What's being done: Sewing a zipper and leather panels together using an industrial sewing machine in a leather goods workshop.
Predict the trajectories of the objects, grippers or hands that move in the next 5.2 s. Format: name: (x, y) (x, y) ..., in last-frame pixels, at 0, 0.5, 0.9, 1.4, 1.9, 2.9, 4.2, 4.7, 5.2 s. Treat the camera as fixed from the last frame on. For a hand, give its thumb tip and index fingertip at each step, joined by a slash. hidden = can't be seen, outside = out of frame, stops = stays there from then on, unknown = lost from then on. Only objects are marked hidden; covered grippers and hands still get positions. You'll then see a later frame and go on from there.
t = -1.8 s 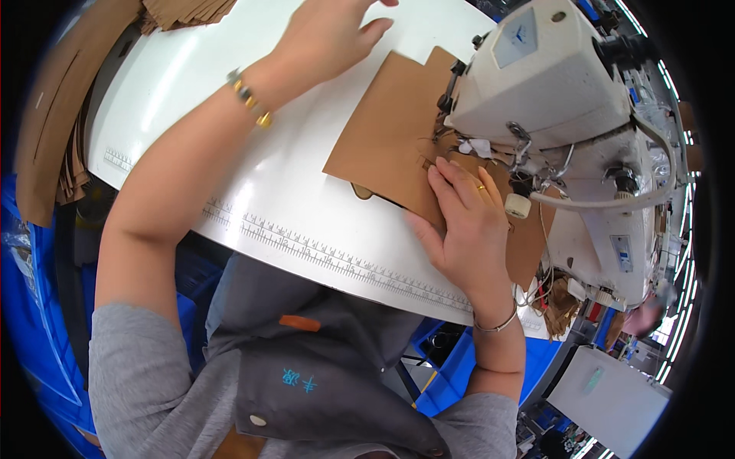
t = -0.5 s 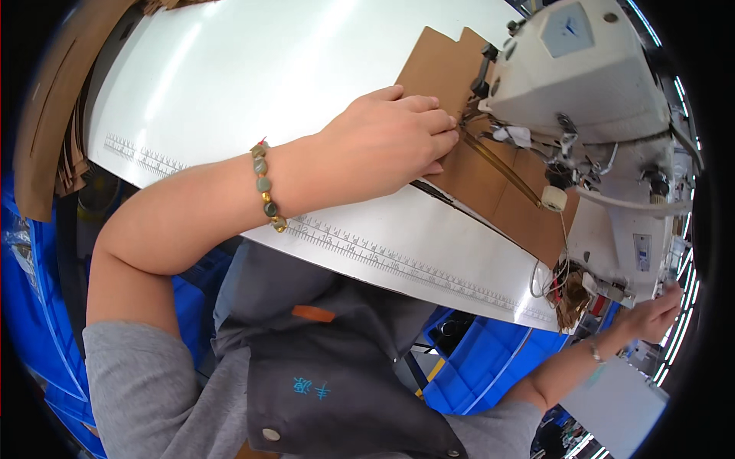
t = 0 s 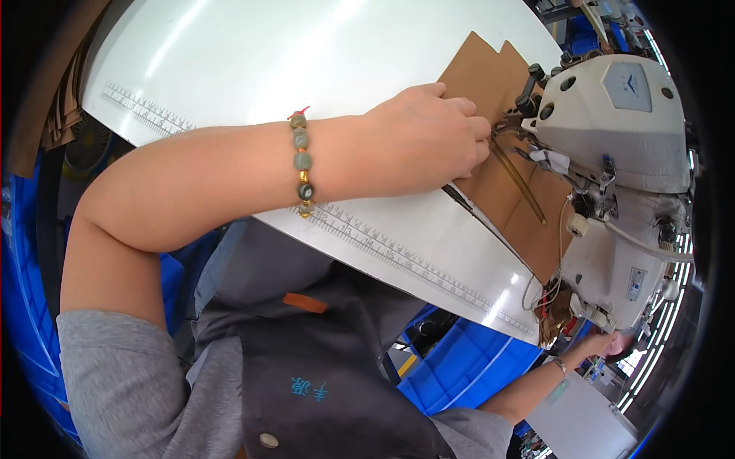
brown leather panel with brass zipper: (508, 178) (505, 174) (509, 176) (493, 180) (502, 179) (505, 178) (512, 167) stops
left hand: (455, 173)/(470, 146) (456, 172)/(463, 148) (454, 174)/(468, 146) (440, 165)/(472, 140) (438, 161)/(466, 138) (444, 156)/(463, 139) (450, 156)/(467, 135) (449, 152)/(466, 133) (455, 149)/(476, 133)
right hand: (624, 329)/(622, 325) (624, 325)/(623, 322) (614, 324)/(610, 322) (494, 209)/(512, 184) (473, 187)/(483, 181) (480, 172)/(484, 164) unknown

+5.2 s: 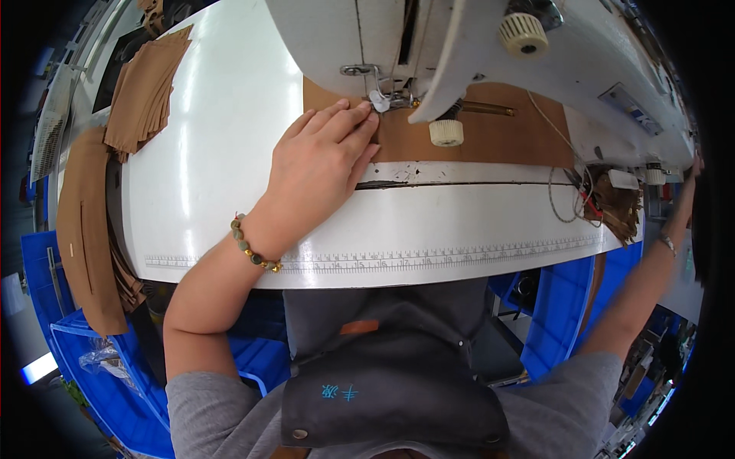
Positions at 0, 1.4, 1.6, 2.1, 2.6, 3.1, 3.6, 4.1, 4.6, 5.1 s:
brown leather panel with brass zipper: (434, 115) (421, 200) (422, 202) (427, 205) (425, 206) (426, 205) (425, 207) (424, 204) (422, 188) (418, 184)
left hand: (369, 144)/(374, 117) (365, 211)/(382, 167) (363, 188)/(365, 132) (367, 188)/(371, 139) (357, 174)/(367, 136) (375, 202)/(368, 138) (376, 202)/(372, 134) (379, 201)/(377, 134) stops

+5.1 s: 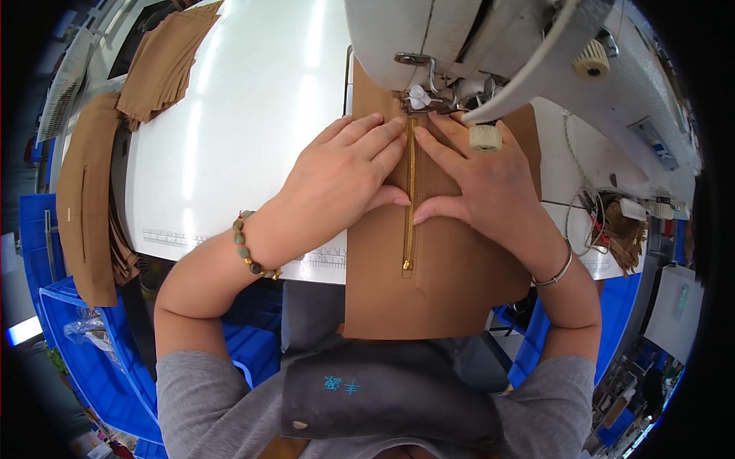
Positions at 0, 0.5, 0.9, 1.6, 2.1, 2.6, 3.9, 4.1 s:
brown leather panel with brass zipper: (436, 188) (438, 181) (447, 189) (444, 193) (447, 197) (448, 196) (460, 184) (461, 184)
left hand: (398, 196)/(403, 132) (396, 192)/(401, 129) (398, 177)/(399, 123) (325, 250)/(327, 231) (382, 268)/(392, 254) (383, 287)/(394, 262) (403, 287)/(398, 268) (401, 287)/(398, 270)
right hand: (416, 216)/(425, 137) (415, 210)/(428, 132) (403, 317)/(398, 276) (408, 299)/(399, 268) (452, 301)/(430, 260) (460, 317)/(439, 272) (517, 184)/(510, 159) (516, 172)/(509, 147)

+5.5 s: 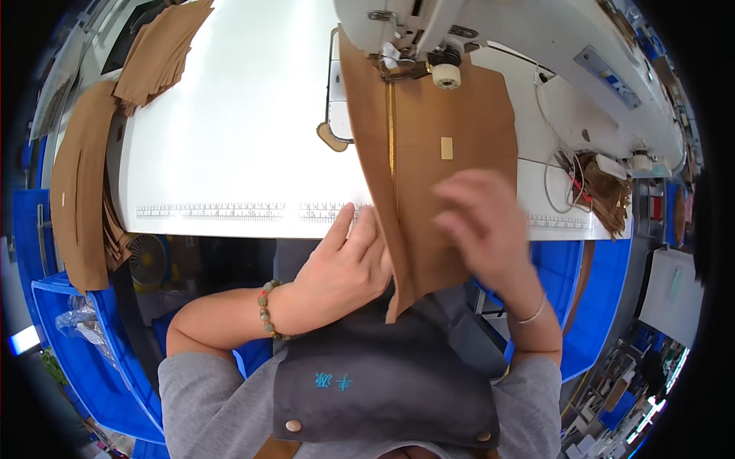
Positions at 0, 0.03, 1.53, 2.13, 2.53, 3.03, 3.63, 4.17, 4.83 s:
brown leather panel with brass zipper: (430, 149) (429, 148) (421, 139) (423, 133) (419, 110) (417, 93) (418, 91) (416, 86) (413, 87)
left hand: (370, 260)/(385, 226) (371, 264)/(386, 230) (374, 237)/(380, 151) (378, 230)/(383, 149) (377, 193)/(382, 114) (382, 165)/(381, 92) (376, 170)/(381, 116) (378, 149)/(381, 100) (373, 165)/(379, 122)
right hand: (444, 217)/(447, 192) (428, 229)/(428, 199) (401, 245)/(400, 168) (404, 232)/(402, 161) (401, 199)/(400, 129) (396, 168)/(397, 105) (398, 183)/(396, 120) (394, 164)/(398, 109) (401, 171)/(399, 122)

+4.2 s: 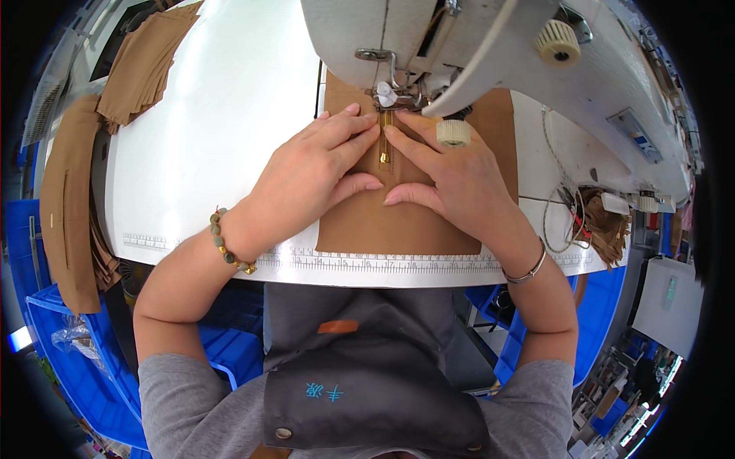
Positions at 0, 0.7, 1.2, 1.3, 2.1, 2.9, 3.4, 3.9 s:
left hand: (371, 184)/(375, 129) (365, 202)/(373, 155) (374, 165)/(374, 123) (375, 164)/(373, 123) (370, 149)/(372, 117) (365, 153)/(367, 136) (346, 159)/(339, 161) (369, 175)/(378, 129)
right hand: (387, 201)/(394, 140) (395, 208)/(394, 155) (395, 179)/(396, 122) (396, 177)/(396, 120) (396, 180)/(405, 133) (439, 143)/(440, 132) (395, 161)/(393, 130) (390, 174)/(393, 136)

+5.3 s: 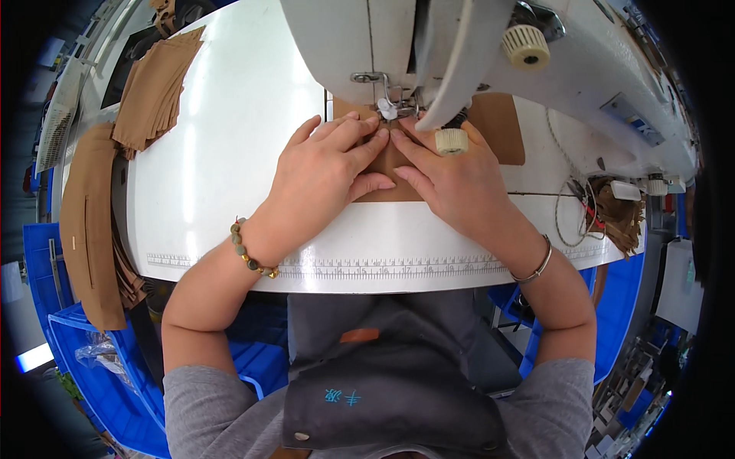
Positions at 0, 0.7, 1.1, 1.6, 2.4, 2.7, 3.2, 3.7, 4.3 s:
brown leather panel with brass zipper: (413, 124) (414, 121) (412, 121) (416, 129) (454, 173) (450, 172) (450, 166) stops
left hand: (385, 183)/(382, 130) (386, 180)/(380, 129) (385, 179)/(383, 126) (382, 174)/(379, 130) (385, 200)/(376, 138) (385, 197)/(375, 138) (386, 186)/(375, 130) stops
right hand: (401, 174)/(406, 150) (402, 173)/(404, 146) (402, 172)/(401, 141) (428, 158)/(435, 131) (403, 185)/(408, 156) (402, 184)/(406, 152) (402, 174)/(409, 149) (456, 110)/(457, 102) (460, 109)/(478, 115)

